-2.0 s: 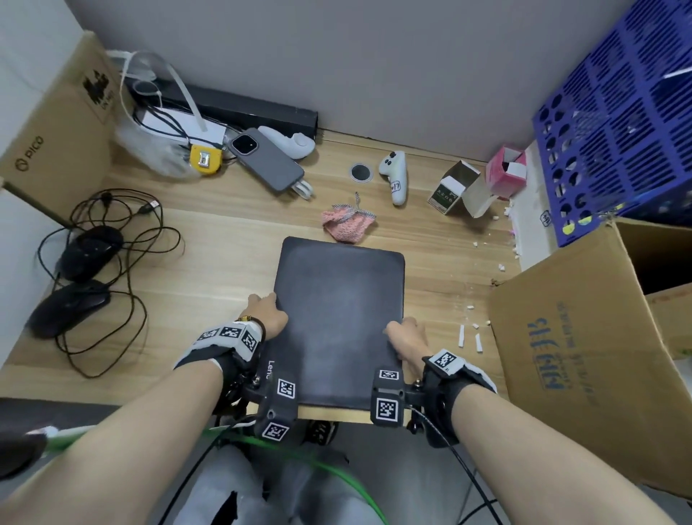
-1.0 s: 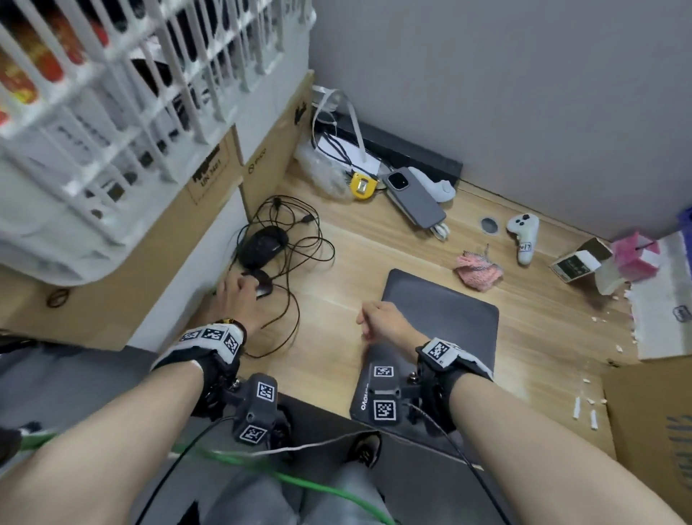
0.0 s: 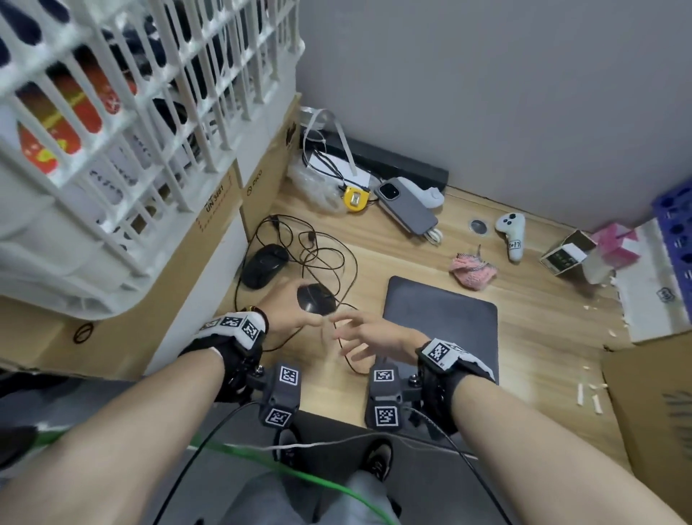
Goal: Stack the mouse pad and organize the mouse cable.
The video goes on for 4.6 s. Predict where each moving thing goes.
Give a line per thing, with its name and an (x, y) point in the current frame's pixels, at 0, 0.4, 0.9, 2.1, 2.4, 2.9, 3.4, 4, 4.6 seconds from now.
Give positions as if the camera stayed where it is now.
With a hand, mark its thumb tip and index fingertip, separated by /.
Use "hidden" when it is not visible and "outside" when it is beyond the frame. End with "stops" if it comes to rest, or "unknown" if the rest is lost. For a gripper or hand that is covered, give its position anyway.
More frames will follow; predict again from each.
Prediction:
black wired mouse: (310, 299) (334, 281) (379, 265) (458, 256) (439, 287) (448, 236) (423, 284) (402, 240) (442, 260)
left hand: (323, 323)/(314, 288) (341, 312)/(342, 264) (386, 284)/(389, 253) (469, 266)/(460, 244) (445, 294)/(452, 281) (453, 232)/(442, 230) (428, 284)/(426, 274) (411, 249)/(407, 229) (444, 248)/(441, 248)
right hand: (337, 334)/(327, 327) (373, 276)/(381, 240) (416, 263)/(435, 229) (454, 293)/(450, 303) (467, 285)/(472, 300) (451, 253)/(448, 264) (442, 238)/(463, 265) (423, 260)/(415, 287) (448, 215)/(463, 251)

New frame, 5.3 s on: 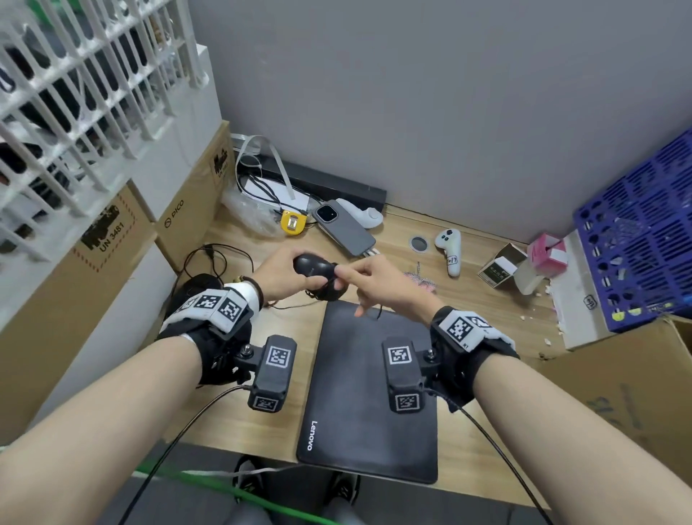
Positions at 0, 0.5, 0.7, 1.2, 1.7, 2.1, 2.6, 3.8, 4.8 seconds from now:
black wired mouse: (319, 275) (339, 257) (327, 252) (309, 278) (318, 315) (292, 266) (359, 340) (423, 330) (405, 341)
left hand: (324, 284)/(325, 264) (328, 247)/(332, 247) (320, 246)/(318, 242) (317, 281)/(318, 260) (301, 302)/(324, 288) (295, 264)/(290, 248) (355, 319)/(365, 312) (415, 330)/(410, 319) (324, 299)/(331, 296)
right hand: (333, 267)/(337, 292) (353, 277)/(349, 285) (326, 283)/(322, 297) (318, 257)/(336, 296) (327, 257)/(343, 288) (310, 284)/(315, 321) (359, 266)/(355, 293) (428, 330)/(416, 325) (393, 277)/(393, 288)

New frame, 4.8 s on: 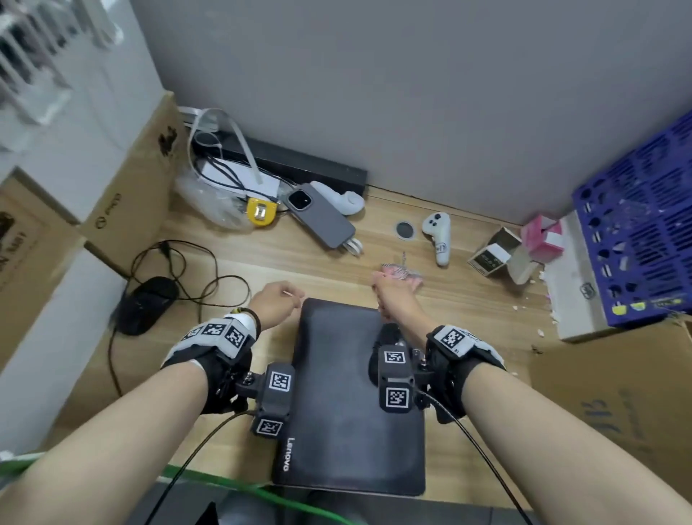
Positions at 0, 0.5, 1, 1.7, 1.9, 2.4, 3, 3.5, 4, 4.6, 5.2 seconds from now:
black wired mouse: (146, 305) (154, 293) (180, 301) (266, 284) (310, 289) (366, 279) (343, 276) (301, 259) (296, 254) (293, 300) (271, 239)
left hand: (296, 302)/(304, 300) (168, 306)/(164, 284) (192, 324)/(161, 277) (262, 311)/(265, 254) (314, 320)/(319, 278) (371, 300)/(365, 269) (345, 296)/(349, 259) (307, 269)/(308, 250) (304, 268)/(300, 240) (278, 302)/(309, 271) (271, 229)/(272, 218)
right hand: (373, 276)/(374, 290) (288, 314)/(285, 305) (279, 317)/(276, 321) (309, 299)/(293, 295) (348, 280)/(331, 284) (343, 297)/(333, 306) (338, 306)/(342, 335) (326, 290)/(315, 306) (315, 293)/(310, 317) (319, 267)/(331, 294) (296, 292)/(298, 310)

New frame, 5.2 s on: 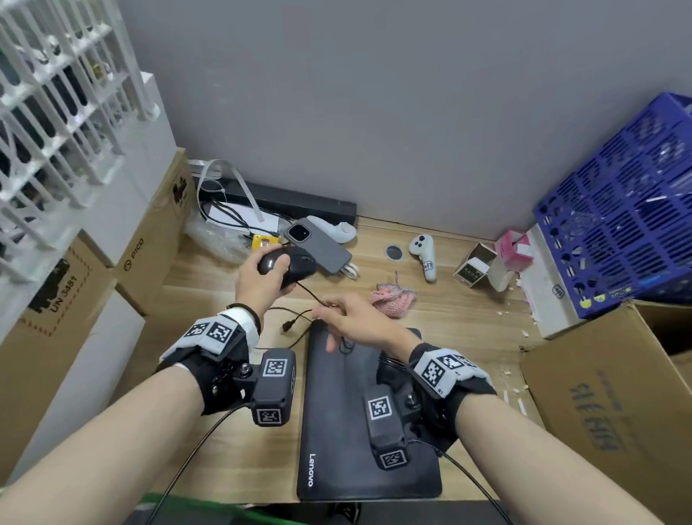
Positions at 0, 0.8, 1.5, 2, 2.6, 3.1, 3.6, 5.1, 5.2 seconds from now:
black wired mouse: (288, 265) (322, 257) (361, 290) (324, 264) (293, 277) (260, 330) (219, 361) stops
left hand: (285, 258)/(285, 248) (305, 242)/(315, 237) (336, 274)/(341, 269) (308, 255)/(308, 248) (292, 268)/(296, 257) (259, 322)/(257, 313) (253, 332)/(258, 319) (307, 320)/(302, 311) (307, 315)/(293, 319)
right hand: (314, 309)/(316, 325) (333, 285)/(324, 309) (352, 257)/(361, 289) (328, 302)/(326, 311) (348, 265)/(341, 302) (355, 308)/(346, 320) (300, 337)/(289, 336) (318, 291)/(310, 299) (315, 294)/(309, 303)

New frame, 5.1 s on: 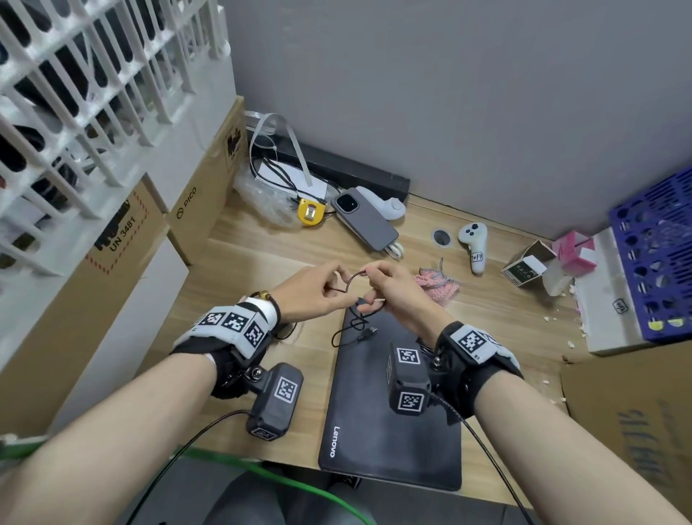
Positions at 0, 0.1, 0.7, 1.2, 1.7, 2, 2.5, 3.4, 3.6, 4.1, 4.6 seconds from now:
left hand: (354, 297)/(350, 287) (354, 291)/(340, 294) (306, 227)/(305, 241) (295, 286)/(339, 285) (340, 307)/(327, 302) (331, 260)/(320, 262) (338, 263)/(335, 283) (320, 244)/(323, 257) (297, 230)/(312, 241) (343, 278)/(351, 280) (339, 261)/(357, 255)
right hand: (367, 268)/(358, 275) (364, 271)/(357, 279) (384, 290)/(374, 288) (374, 288)/(363, 288) (377, 289)/(367, 293) (373, 292)/(363, 299) (370, 293)/(360, 308) (373, 289)/(365, 303) (376, 303)/(369, 314) (374, 290)/(365, 306) (392, 306)/(383, 280)

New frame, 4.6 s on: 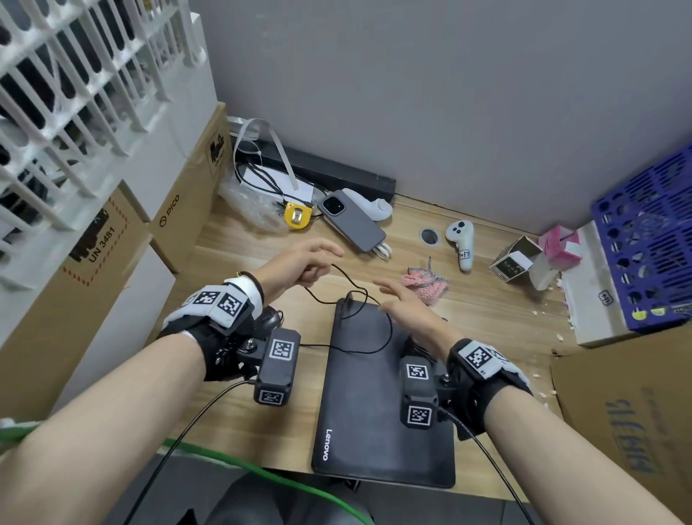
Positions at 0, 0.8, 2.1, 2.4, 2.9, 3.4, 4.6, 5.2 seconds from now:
black wired mouse: (265, 323) (265, 323) (256, 325) (261, 324) (287, 308) (286, 254) (290, 287) (293, 248)
left hand: (324, 263)/(342, 257) (295, 223)/(304, 213) (257, 357)/(248, 311) (264, 355)/(262, 316) (276, 323)/(282, 283) (292, 265)/(279, 236) (291, 294)/(279, 273) (297, 251)/(273, 234)
right hand: (379, 306)/(370, 281) (393, 264)/(403, 281) (296, 356)/(294, 346) (291, 344)/(287, 359) (298, 288)/(302, 304) (306, 284)/(298, 305) (326, 239)/(341, 262) (326, 266)/(326, 294)

